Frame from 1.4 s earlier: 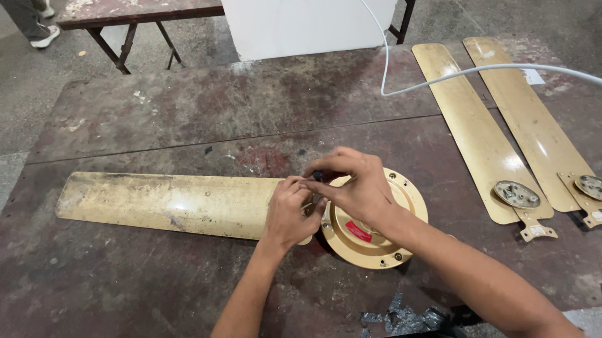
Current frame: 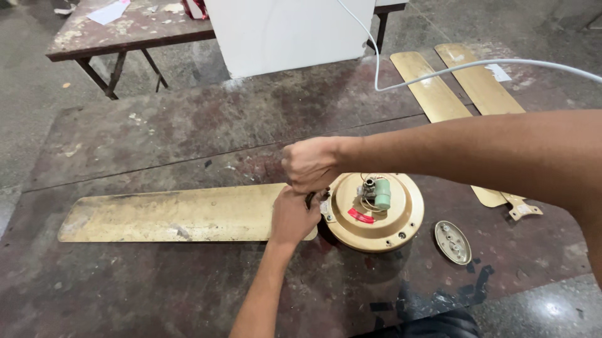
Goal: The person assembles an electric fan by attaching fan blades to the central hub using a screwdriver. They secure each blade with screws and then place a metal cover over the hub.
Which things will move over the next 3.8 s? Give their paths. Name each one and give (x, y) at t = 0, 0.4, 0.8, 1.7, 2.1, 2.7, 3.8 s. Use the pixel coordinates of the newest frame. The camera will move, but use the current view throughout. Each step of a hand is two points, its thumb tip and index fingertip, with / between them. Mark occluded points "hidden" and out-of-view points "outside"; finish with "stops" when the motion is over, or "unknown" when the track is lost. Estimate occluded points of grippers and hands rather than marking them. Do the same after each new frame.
cream fan blade with metal bracket: (188, 214) (187, 214) (189, 216) (193, 218) (194, 224) (183, 244) (174, 254)
left hand: (318, 194)/(319, 188) (323, 191)/(323, 185) (322, 193)/(321, 186) (326, 235)/(314, 185) (308, 198)/(280, 188) (309, 200)/(281, 195) (309, 200)/(281, 196)
right hand: (314, 183)/(314, 171) (318, 157)/(323, 153) (300, 173)/(306, 169) (320, 178)/(318, 162) (317, 167)/(317, 165) (307, 179)/(310, 175) (319, 181)/(324, 178)

